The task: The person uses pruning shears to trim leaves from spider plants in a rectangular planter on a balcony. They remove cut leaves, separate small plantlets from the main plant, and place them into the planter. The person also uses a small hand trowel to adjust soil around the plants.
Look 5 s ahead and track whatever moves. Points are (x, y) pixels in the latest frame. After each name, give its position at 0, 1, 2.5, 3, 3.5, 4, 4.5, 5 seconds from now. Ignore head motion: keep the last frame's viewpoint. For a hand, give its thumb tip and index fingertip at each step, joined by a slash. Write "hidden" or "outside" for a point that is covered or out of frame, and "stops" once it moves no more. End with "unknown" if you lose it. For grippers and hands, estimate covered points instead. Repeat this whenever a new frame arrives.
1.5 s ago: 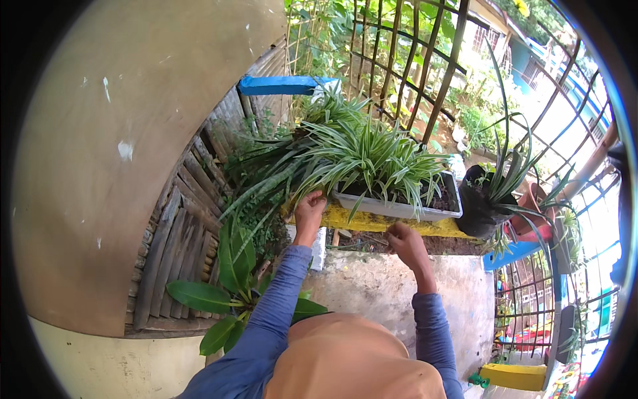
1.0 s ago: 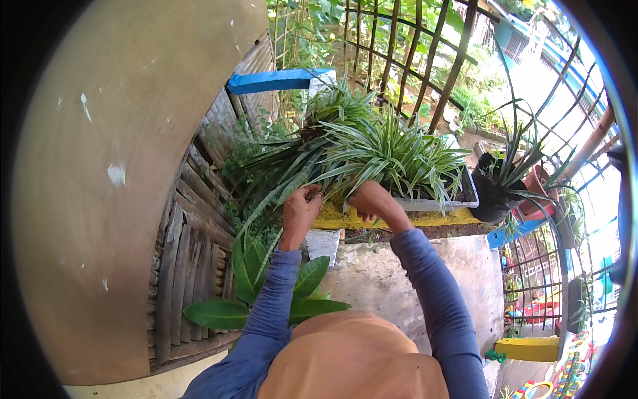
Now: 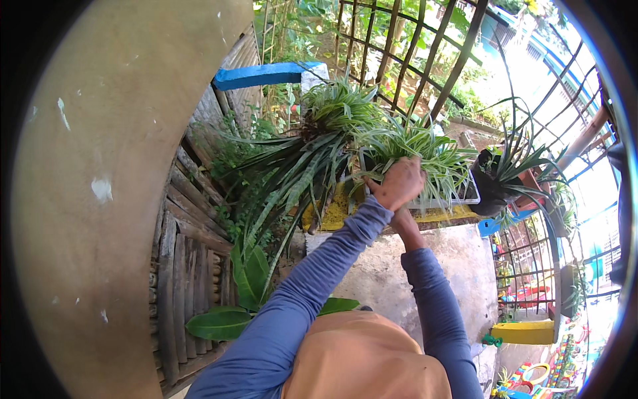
spider plant clump with roots: (331, 110) (331, 110) (331, 110) (334, 106) (334, 111) (334, 111) (336, 109) (294, 83)
left hand: (422, 174)/(418, 163) (382, 129)/(386, 133) (331, 182)/(334, 185) (331, 131)/(325, 120) (324, 126)/(311, 113) (328, 125)/(311, 116) (327, 137)/(318, 118) (306, 103)/(305, 95)
right hand: (373, 197)/(377, 184) (398, 218)/(401, 190) (387, 229)/(382, 224) (408, 245)/(402, 240) (410, 247)/(405, 244) (404, 248)/(399, 244) (403, 252)/(398, 247) (387, 236)/(382, 232)

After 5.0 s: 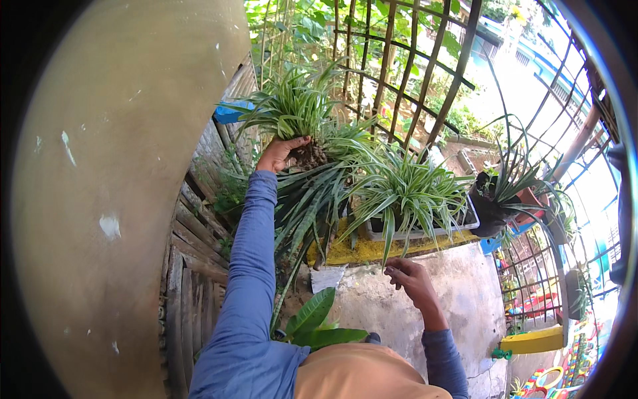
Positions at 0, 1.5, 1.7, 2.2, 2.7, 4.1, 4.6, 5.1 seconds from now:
spider plant clump with roots: (294, 122) (336, 207) (338, 205) (344, 212) stops
large spider plant clump with roots: hidden (331, 143) (331, 143) (331, 143) (331, 143) (297, 128) (350, 123) (471, 249)
left hand: (306, 141)/(305, 133) (351, 230)/(337, 225) (360, 229)/(341, 224) (373, 216)/(367, 209) (302, 160)/(298, 154) (300, 164)/(300, 152) (350, 176)/(347, 160) (466, 280)/(465, 272)
right hand: (389, 269)/(385, 264) (370, 283)/(364, 279) (377, 289)/(371, 285) (367, 293)/(367, 283) (361, 286)/(358, 276) (386, 296)/(382, 287) (396, 297)/(393, 285) (483, 280)/(476, 274)

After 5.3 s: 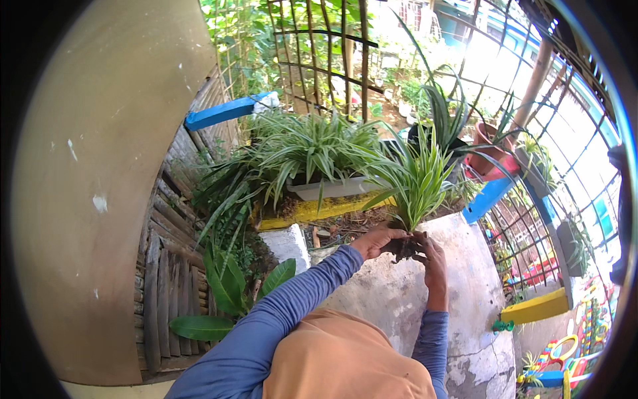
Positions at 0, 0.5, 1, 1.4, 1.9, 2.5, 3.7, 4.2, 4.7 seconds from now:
large spider plant clump with roots: (413, 199) (432, 225) (425, 223) (416, 221) (409, 211) (398, 202) (416, 187) (322, 92) (317, 71)
left hand: (407, 234)/(409, 231) (415, 252)/(419, 244) (408, 247)/(415, 240) (400, 244)/(404, 235) (392, 236)/(398, 229) (386, 226)/(390, 221) (406, 213)/(403, 202) (324, 120)/(324, 108) (320, 94)/(321, 85)
right hand: (426, 238)/(416, 233) (426, 258)/(422, 251) (422, 249)/(419, 245) (410, 245)/(407, 241) (409, 238)/(405, 232) (400, 228)/(399, 218) (409, 217)/(408, 207) (332, 122)/(329, 115) (327, 96)/(328, 98)

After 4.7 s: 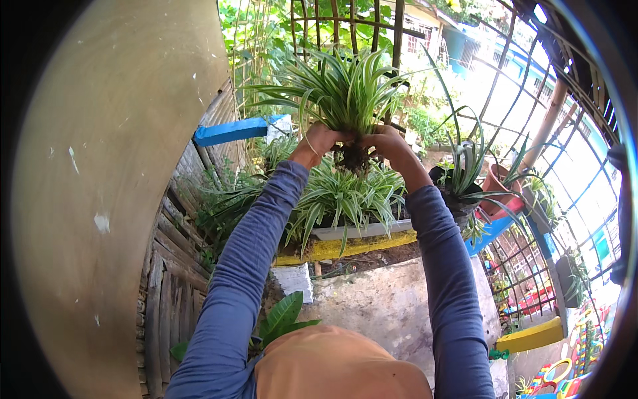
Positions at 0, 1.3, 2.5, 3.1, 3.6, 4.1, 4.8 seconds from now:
large spider plant clump with roots: (351, 110) (313, 98) (310, 90) (321, 93) (313, 98) (291, 104) (241, 110)
small spider plant division: hidden hidden hidden hidden hidden (352, 98) (397, 113)
left hand: (352, 136)/(354, 125) (310, 129)/(313, 120) (312, 113)/(314, 108) (324, 116)/(325, 108) (319, 117)/(320, 112) (314, 115)/(316, 114) (266, 114)/(265, 114)
right hand: (359, 139)/(359, 139) (318, 123)/(316, 119) (318, 107)/(319, 106) (327, 112)/(327, 110) (327, 112)/(327, 110) (332, 110)/(329, 110) (372, 113)/(372, 114)

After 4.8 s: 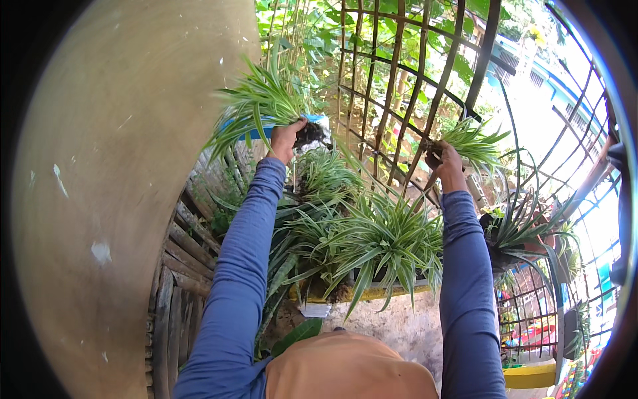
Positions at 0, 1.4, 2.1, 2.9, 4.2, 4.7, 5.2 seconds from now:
large spider plant clump with roots: (277, 112) (323, 168) stops
small spider plant division: (461, 146) (410, 137) (450, 153) (463, 208) (461, 220) (458, 231) (422, 232)
left hand: (308, 121)/(306, 119) (384, 176)/(386, 166) (442, 190)/(441, 183) (462, 241)/(461, 235) (468, 245)/(464, 240) (464, 262)/(460, 254) (437, 265)/(432, 254)
right hand: (432, 139)/(432, 140) (395, 167)/(395, 152) (468, 197)/(478, 184) (510, 254)/(512, 247) (482, 300)/(484, 295) (420, 307)/(417, 300) (385, 322)/(373, 318)

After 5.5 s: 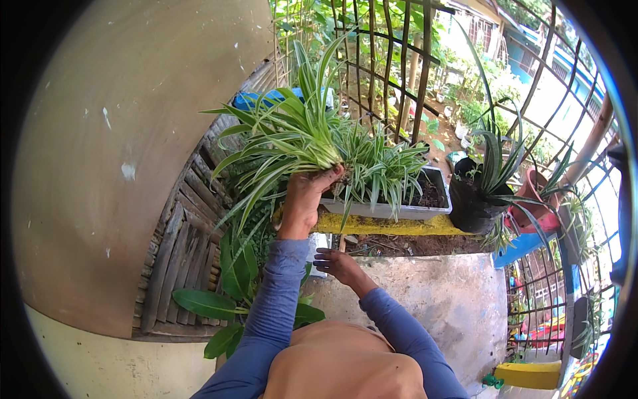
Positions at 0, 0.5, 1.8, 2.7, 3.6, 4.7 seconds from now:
small spider plant division: (311, 142) (222, 173) (272, 168) (395, 145) (418, 136) (422, 153)
narrow dark-bladed trowel: hidden (284, 226) (292, 276) (453, 205) (435, 191) hidden
left hand: (336, 172)/(332, 161) (244, 196)/(241, 185) (281, 198)/(280, 188) (410, 173)/(410, 167) (426, 160)/(424, 157) (419, 169)/(418, 169)
right hand: (325, 255)/(317, 251) (284, 233)/(286, 230) (311, 305)/(313, 303) (475, 217)/(473, 216) (454, 188)/(455, 190) (440, 199)/(440, 201)

